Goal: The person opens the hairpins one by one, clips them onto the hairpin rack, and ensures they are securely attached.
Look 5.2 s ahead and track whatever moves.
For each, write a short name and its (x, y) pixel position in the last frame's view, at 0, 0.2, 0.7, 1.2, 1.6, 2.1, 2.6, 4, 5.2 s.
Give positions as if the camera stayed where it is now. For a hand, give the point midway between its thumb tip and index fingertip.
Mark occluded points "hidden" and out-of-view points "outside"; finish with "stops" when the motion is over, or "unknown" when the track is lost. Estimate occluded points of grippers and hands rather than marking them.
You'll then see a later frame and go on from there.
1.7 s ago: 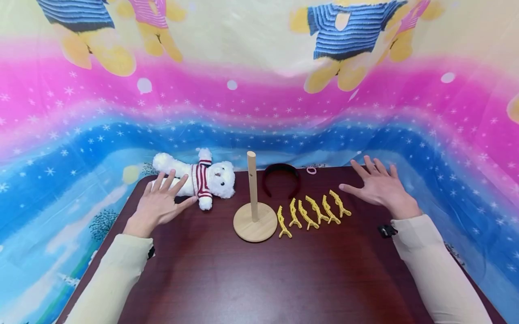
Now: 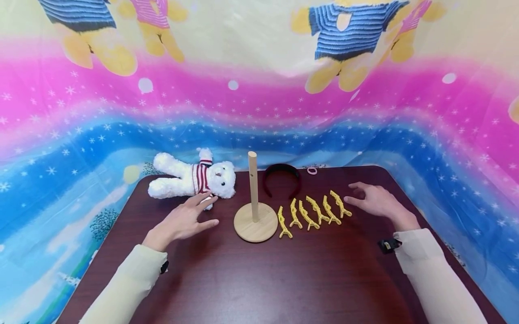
yellow hair clip: (339, 202) (339, 202) (339, 202) (339, 202) (339, 202) (339, 201) (340, 200) (328, 193) (302, 198)
left hand: (219, 210) (223, 214) (233, 224) (241, 234) (244, 235) (247, 238) (247, 240) unknown
right hand: (350, 193) (349, 197) (348, 205) (347, 209) (345, 211) (346, 215) (348, 212) (338, 201) (314, 207)

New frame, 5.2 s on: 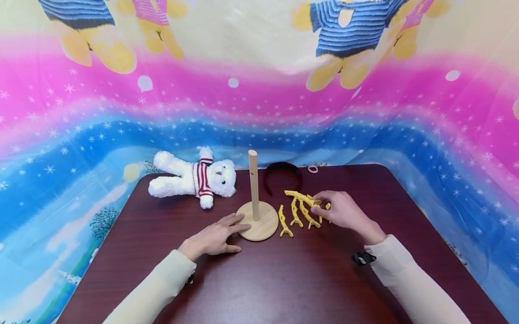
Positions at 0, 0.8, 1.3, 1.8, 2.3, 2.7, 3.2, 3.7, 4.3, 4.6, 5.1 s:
yellow hair clip: (302, 197) (283, 205) (276, 209) (269, 209) (262, 208) (258, 207) stops
right hand: (314, 206) (296, 213) (290, 217) (281, 215) (274, 213) (270, 212) (271, 213) (271, 214) (281, 210) (292, 207) (312, 205)

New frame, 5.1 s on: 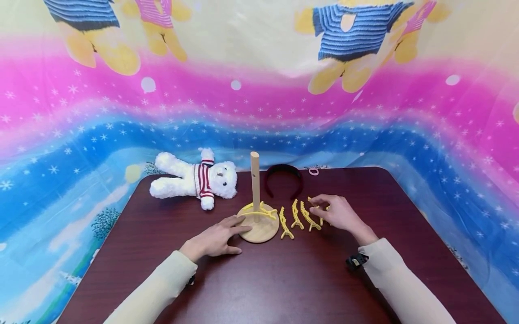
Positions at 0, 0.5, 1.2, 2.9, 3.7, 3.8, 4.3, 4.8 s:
yellow hair clip: (331, 208) (331, 208) (330, 208) (325, 200) (299, 199) (295, 201) (282, 205) (279, 205)
right hand: (313, 207) (331, 208) (336, 219) (334, 208) (312, 205) (308, 207) (295, 212) (294, 211)

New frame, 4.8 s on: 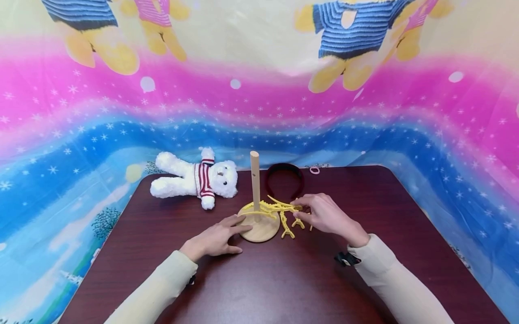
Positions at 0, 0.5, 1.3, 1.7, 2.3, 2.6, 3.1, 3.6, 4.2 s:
yellow hair clip: (279, 205) (269, 204) (259, 203) stops
right hand: (294, 211) (284, 208) (274, 205) (273, 204) (275, 205) (279, 205) (291, 203) (307, 205) (324, 214)

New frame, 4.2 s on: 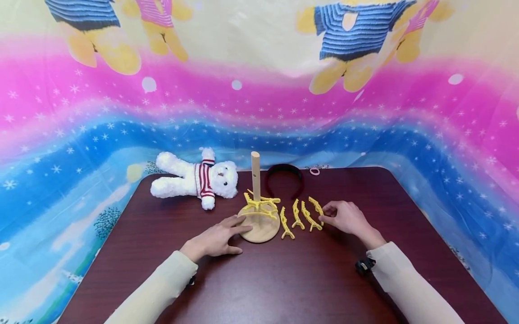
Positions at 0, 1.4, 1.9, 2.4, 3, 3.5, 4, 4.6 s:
yellow hair clip: (318, 208) (322, 208) (322, 202) (314, 195) (299, 191) (287, 190) (274, 192) (262, 190)
right hand: (324, 215) (331, 219) (332, 209) (325, 203) (312, 199) (302, 199) (289, 199) (277, 195)

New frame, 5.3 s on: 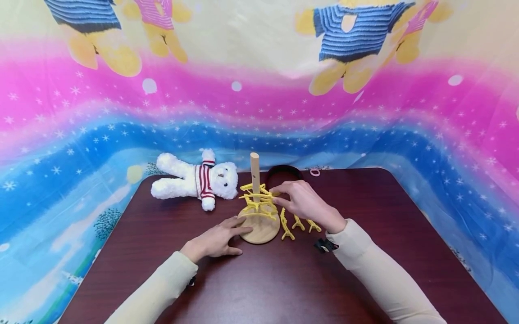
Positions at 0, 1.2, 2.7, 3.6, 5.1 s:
yellow hair clip: (313, 225) (313, 225) (308, 216) (311, 215) (315, 205)
right hand: (273, 197) (281, 197) (314, 223) (320, 227) (325, 210)

